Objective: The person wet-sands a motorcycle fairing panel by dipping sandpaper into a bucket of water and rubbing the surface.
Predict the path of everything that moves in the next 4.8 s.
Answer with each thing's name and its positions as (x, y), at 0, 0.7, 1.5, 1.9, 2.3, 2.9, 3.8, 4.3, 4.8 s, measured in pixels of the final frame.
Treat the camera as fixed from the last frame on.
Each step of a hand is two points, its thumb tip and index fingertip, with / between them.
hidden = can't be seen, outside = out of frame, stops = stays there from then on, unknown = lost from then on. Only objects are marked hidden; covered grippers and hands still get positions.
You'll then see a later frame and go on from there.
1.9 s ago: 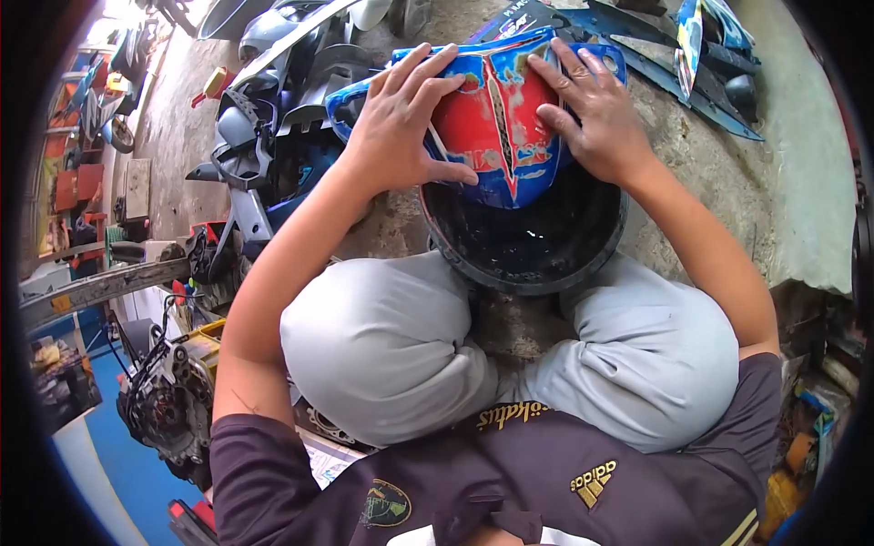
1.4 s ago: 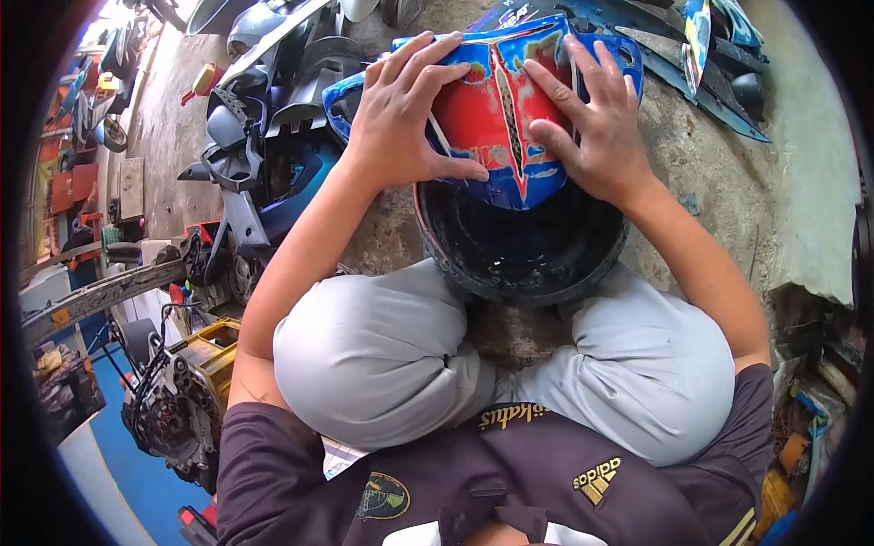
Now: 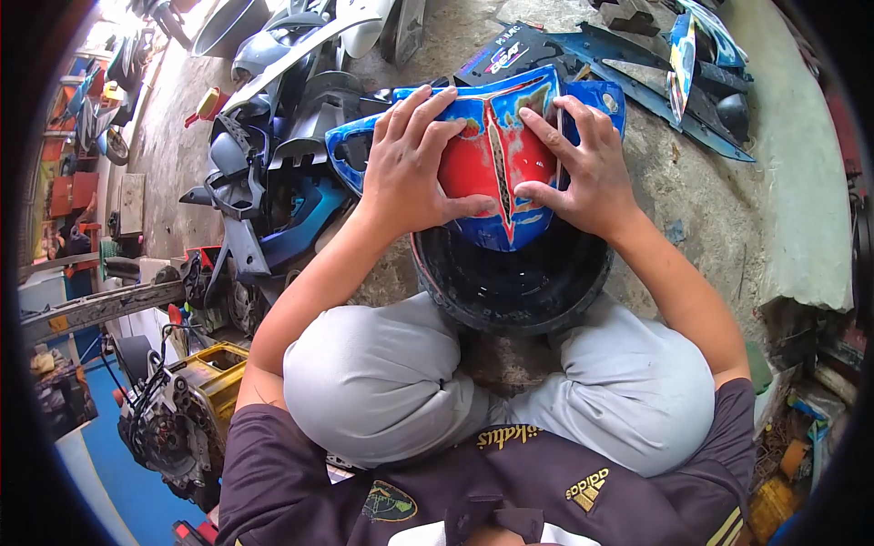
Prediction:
left hand: (493, 204)/(462, 122) (495, 205)/(462, 124) (477, 167)/(458, 121) (481, 164)/(460, 119) unknown
right hand: (517, 191)/(526, 111) (523, 165)/(550, 97) (548, 242)/(552, 223) (542, 264)/(533, 249) (523, 254)/(528, 256) (518, 273)/(524, 298) (532, 163)/(520, 134) (542, 154)/(545, 113) (531, 163)/(529, 127)

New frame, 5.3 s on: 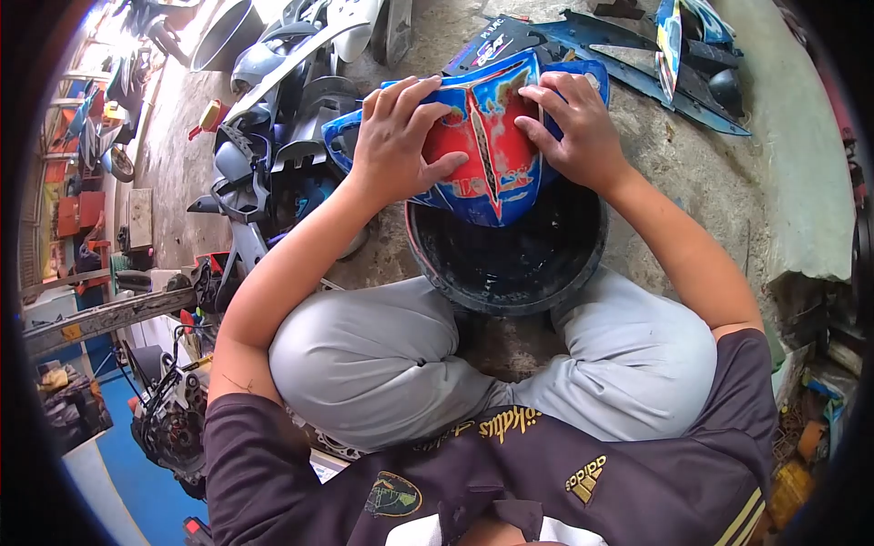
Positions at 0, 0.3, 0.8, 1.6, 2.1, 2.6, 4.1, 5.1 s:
left hand: (466, 157)/(444, 107) (465, 163)/(450, 115) (467, 166)/(449, 118) (469, 174)/(450, 126) (469, 173)/(448, 125) (467, 173)/(450, 120) (451, 187)/(453, 115) (446, 198)/(450, 108)
right hand: (522, 124)/(526, 93) (524, 128)/(525, 99) (524, 129)/(519, 98) (529, 139)/(525, 107) (527, 143)/(505, 107) (529, 138)/(535, 82) (555, 276)/(553, 254) (503, 271)/(504, 264)

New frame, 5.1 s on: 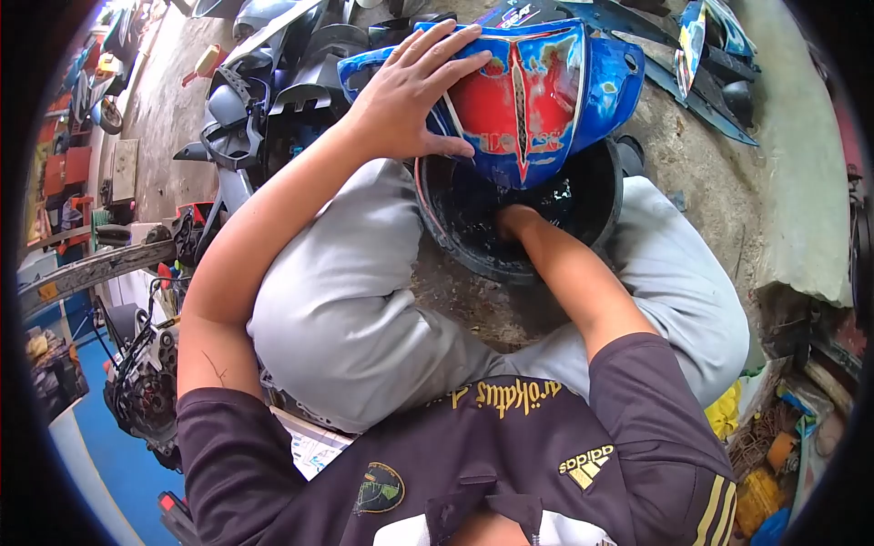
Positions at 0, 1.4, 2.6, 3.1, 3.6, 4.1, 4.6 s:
small piece of sandpaper: hidden hidden (551, 68) (555, 67) (566, 66) stops
left hand: (470, 147)/(492, 54) (522, 141)/(517, 39) (524, 154)/(518, 48) (519, 160)/(520, 55) (521, 158)/(522, 46) (534, 144)/(525, 43) (537, 144)/(528, 46)
right hand: (502, 239)/(502, 232) (587, 71)/(587, 62) (571, 75)/(556, 58) (576, 82)/(564, 61) (585, 79)/(573, 59) stops

